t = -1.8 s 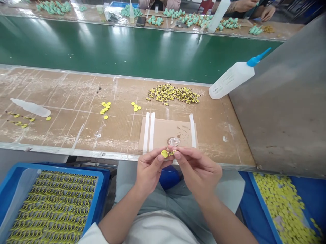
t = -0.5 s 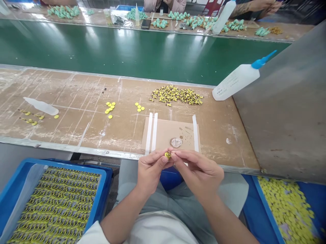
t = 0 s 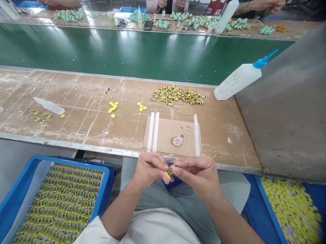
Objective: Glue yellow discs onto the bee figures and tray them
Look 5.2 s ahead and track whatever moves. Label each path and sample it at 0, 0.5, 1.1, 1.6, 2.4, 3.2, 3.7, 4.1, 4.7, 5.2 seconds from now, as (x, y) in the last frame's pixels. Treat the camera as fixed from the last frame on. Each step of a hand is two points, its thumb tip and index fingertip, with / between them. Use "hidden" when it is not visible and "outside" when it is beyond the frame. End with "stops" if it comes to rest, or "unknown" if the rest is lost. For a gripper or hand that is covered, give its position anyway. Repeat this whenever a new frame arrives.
yellow disc: (168, 176) (167, 167) (167, 170) (167, 182) (170, 188) (175, 177) (170, 170) (169, 168) (163, 165) (156, 168)
yellow and black bee figure: (171, 172) (172, 169) (172, 169) (171, 178) (173, 183) (181, 176) (179, 174) (177, 173) (168, 166) (159, 170)
left hand: (171, 180)/(164, 169) (171, 174)/(160, 163) (169, 173)/(159, 164) (166, 181)/(161, 173) (172, 192)/(166, 185) (172, 182)/(167, 173) (167, 176)/(164, 171) (166, 175)/(165, 170) (165, 172)/(155, 163) (156, 173)/(150, 169)
right hand: (174, 170)/(178, 167) (176, 172)/(183, 170) (175, 170)/(179, 170) (174, 178)/(175, 178) (176, 185)/(176, 179) (184, 179)/(193, 177) (182, 181)/(191, 182) (178, 179)/(188, 180) (172, 169)/(174, 166) (162, 172)/(166, 169)

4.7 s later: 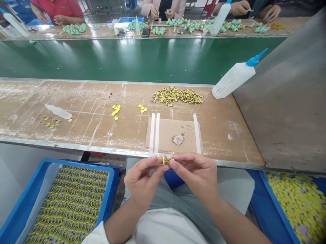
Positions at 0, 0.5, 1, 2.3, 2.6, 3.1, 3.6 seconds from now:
yellow disc: (164, 161) (157, 163) (160, 164) (121, 177) (106, 189) outside outside
yellow and black bee figure: (168, 161) (160, 164) (164, 164) (125, 176) (107, 189) (68, 241) outside
left hand: (166, 167)/(156, 158) (158, 169)/(151, 164) (163, 168)/(154, 162) (125, 183)/(109, 177) (111, 193)/(94, 191) outside outside
right hand: (171, 163)/(174, 160) (163, 166)/(166, 163) (166, 166)/(169, 164) (126, 175)/(131, 171) (105, 189)/(113, 184) outside/(78, 226) (86, 217)/(96, 205)

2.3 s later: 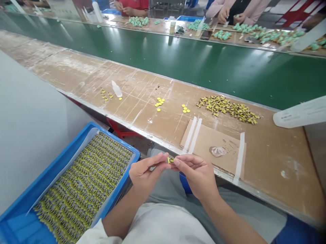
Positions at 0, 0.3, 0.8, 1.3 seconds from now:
yellow disc: (169, 160) (153, 163) (98, 192) outside
yellow and black bee figure: (172, 161) (156, 164) (105, 188) outside
left hand: (166, 166)/(163, 155) (154, 169)/(147, 160) (102, 195)/(99, 185) outside
right hand: (175, 160)/(176, 159) (157, 163)/(160, 162) (103, 189)/(112, 182) (112, 178)/(119, 173)

